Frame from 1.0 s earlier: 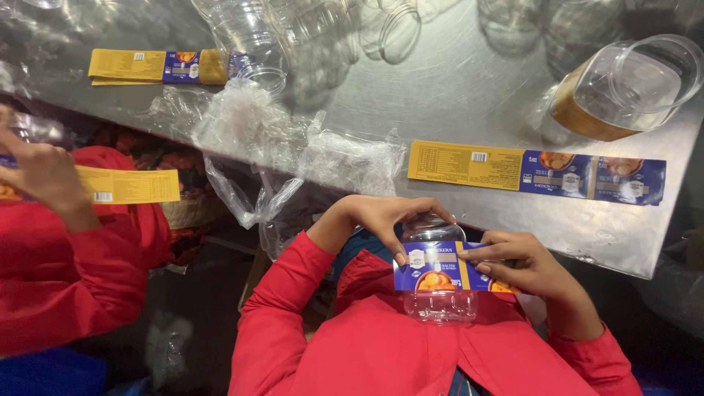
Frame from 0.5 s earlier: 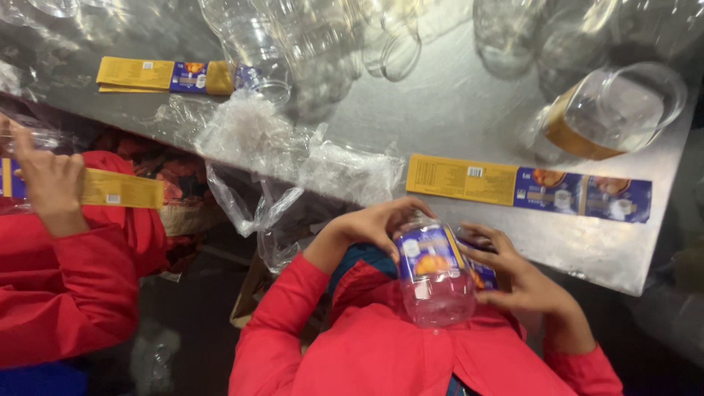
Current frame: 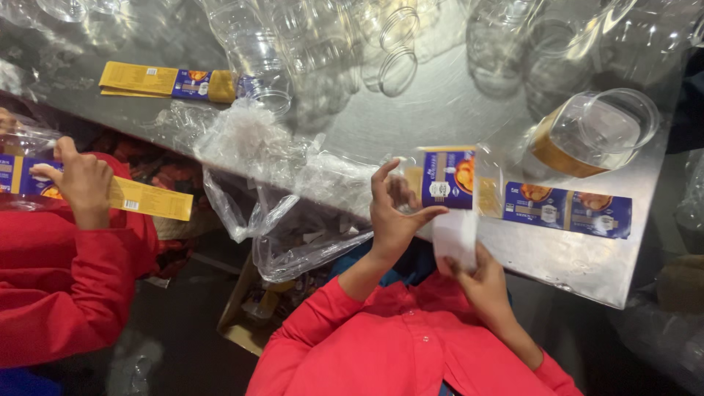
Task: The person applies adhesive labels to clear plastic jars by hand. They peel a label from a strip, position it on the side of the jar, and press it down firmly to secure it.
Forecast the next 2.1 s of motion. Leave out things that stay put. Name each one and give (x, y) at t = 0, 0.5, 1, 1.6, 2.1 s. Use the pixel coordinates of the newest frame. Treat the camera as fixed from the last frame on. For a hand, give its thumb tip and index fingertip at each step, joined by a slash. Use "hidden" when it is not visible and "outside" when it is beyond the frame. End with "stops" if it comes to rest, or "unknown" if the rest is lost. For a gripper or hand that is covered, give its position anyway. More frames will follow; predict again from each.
clear plastic jar: (449, 180) (473, 211) (464, 221) (268, 302) (248, 294)
blue and yellow adhesive label: (452, 198) (477, 217) (476, 222) (275, 303) (251, 294)
left hand: (445, 210)/(397, 162) (469, 232)/(436, 180) (474, 225)/(446, 182) (270, 273)/(260, 265) (315, 241)/(308, 239)
right hand: (450, 261)/(456, 242) (455, 285)/(478, 271) (491, 217)/(492, 205) (435, 199)/(432, 199) (448, 202)/(452, 187)

